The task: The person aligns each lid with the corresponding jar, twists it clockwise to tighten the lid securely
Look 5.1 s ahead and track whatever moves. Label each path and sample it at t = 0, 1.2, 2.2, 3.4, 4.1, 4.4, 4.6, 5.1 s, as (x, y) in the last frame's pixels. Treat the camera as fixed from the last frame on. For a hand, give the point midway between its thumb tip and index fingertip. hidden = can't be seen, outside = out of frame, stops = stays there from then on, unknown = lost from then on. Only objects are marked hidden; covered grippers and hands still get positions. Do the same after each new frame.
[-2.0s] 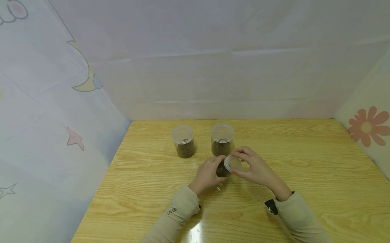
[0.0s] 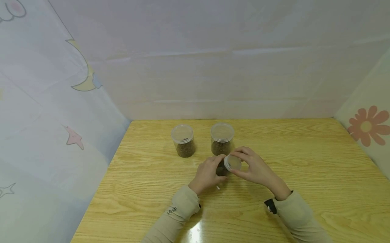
small clear jar with dark contents: (223, 167) (223, 167) (223, 168) (224, 167) (227, 167) (230, 166) (232, 165) (237, 163)
small clear plastic lid: (233, 162) (232, 162) (233, 162) (229, 161) (231, 160) (234, 159) (235, 158) (240, 156)
left hand: (231, 169) (231, 168) (231, 168) (229, 167) (234, 166) (237, 166) (240, 165) (246, 164)
right hand: (235, 164) (236, 164) (235, 164) (248, 160) (272, 166) (277, 167) (280, 168) (286, 170)

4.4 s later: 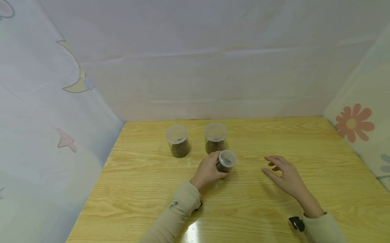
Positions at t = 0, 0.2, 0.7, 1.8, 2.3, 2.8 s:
small clear jar with dark contents: (224, 165) (226, 164) (231, 162) (246, 154) (249, 148) (252, 144)
small clear plastic lid: (228, 158) (229, 157) (234, 155) (248, 147) (251, 141) (254, 136)
left hand: (231, 164) (233, 164) (239, 162) (252, 155) (256, 148) (258, 143)
right hand: (269, 164) (272, 165) (277, 167) (279, 167) stops

